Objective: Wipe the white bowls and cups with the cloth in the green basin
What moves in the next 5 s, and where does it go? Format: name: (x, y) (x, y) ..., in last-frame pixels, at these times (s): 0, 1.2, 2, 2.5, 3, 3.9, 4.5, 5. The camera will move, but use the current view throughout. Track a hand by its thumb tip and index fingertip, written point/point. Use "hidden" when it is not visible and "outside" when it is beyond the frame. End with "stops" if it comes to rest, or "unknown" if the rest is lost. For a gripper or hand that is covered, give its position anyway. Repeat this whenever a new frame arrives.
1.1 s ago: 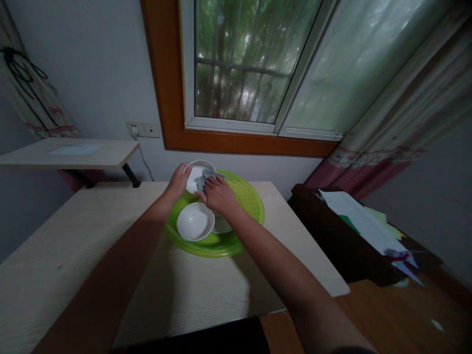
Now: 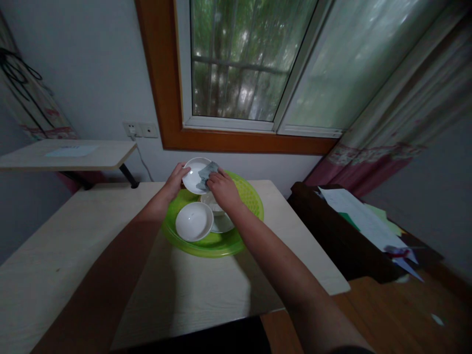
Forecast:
gray-blue cloth: (208, 173) (206, 175) (205, 177) (202, 181) (205, 179) (202, 182) (207, 176) (205, 180)
right hand: (207, 186)/(208, 187) (196, 192)/(201, 186) (196, 194)/(199, 188) (190, 200)/(191, 186) (193, 196)/(194, 191) (191, 199)/(188, 189) (194, 197)/(195, 191) (196, 201)/(196, 191)

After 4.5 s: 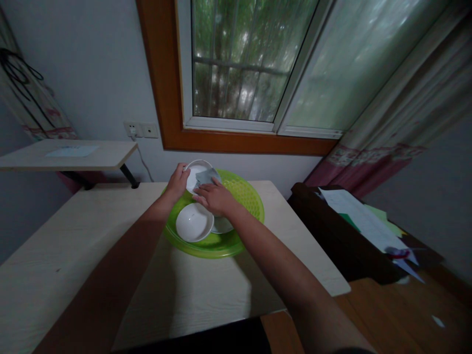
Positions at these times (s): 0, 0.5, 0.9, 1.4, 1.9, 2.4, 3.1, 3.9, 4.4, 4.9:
right hand: (195, 198)/(196, 192) (197, 201)/(197, 191) (208, 190)/(205, 189) (207, 188)/(205, 188) (192, 202)/(195, 195) (194, 195)/(199, 189) (190, 206)/(189, 190) (203, 193)/(199, 192) (207, 186)/(205, 186) (210, 186)/(206, 186)

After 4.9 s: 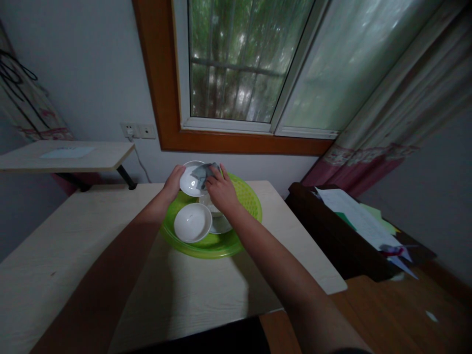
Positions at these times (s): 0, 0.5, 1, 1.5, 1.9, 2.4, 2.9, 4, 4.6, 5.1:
gray-blue cloth: (204, 173) (199, 180) (201, 180) (193, 185) (203, 179) (193, 187) (203, 177) (203, 178) (193, 187) (202, 179)
left hand: (185, 164)/(188, 172) (189, 168)/(188, 173) (192, 171)/(192, 173) (189, 168)/(190, 169) stops
right hand: (207, 187)/(204, 187) (188, 204)/(187, 191) (192, 195)/(201, 185) (188, 199)/(187, 190) (194, 191)/(202, 192) (186, 204)/(186, 189) (195, 191)/(201, 187) (197, 192)/(201, 189) (190, 201)/(187, 189) (197, 192)/(201, 191)

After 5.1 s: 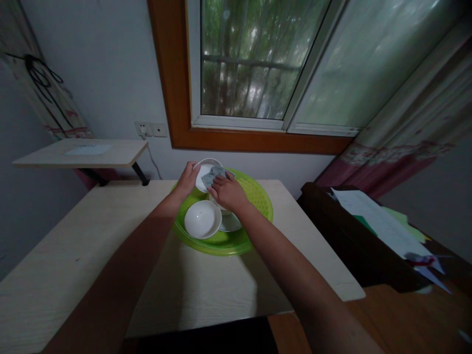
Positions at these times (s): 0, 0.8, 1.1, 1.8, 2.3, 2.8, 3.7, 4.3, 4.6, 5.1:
right hand: (208, 189)/(211, 189) (206, 192)/(207, 193) (208, 194)/(207, 190) (214, 192)/(212, 190) (215, 191)/(213, 190) (203, 193)/(204, 193) (202, 195)/(199, 190) (204, 192)/(202, 191) (208, 193)/(210, 192) (206, 198)/(209, 198)

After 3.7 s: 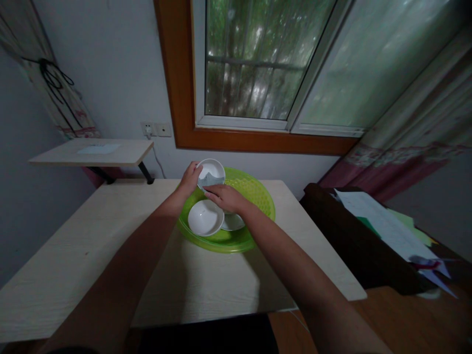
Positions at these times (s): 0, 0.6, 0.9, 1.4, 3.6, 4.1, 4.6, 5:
right hand: (205, 194)/(202, 189) (207, 191)/(206, 190) (211, 192)/(213, 191) (209, 197)/(212, 197) (210, 198)/(210, 198) (208, 200)/(206, 195) stops

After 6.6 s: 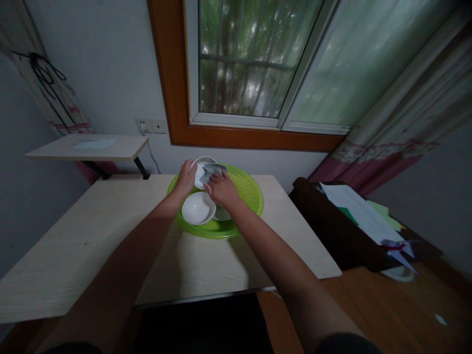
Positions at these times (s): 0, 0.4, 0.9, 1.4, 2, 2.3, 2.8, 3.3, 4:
gray-blue cloth: (211, 172) (206, 177) (213, 171) (205, 181) (210, 178) (211, 179) (214, 180) (210, 175) (225, 178)
right hand: (203, 186)/(207, 185) (197, 191)/(194, 180) (207, 182)/(208, 180) (198, 194)/(197, 185) (204, 185)/(205, 189) (215, 180)/(214, 172) (220, 175)/(224, 169) (211, 185)/(212, 182) (231, 171)/(232, 173)

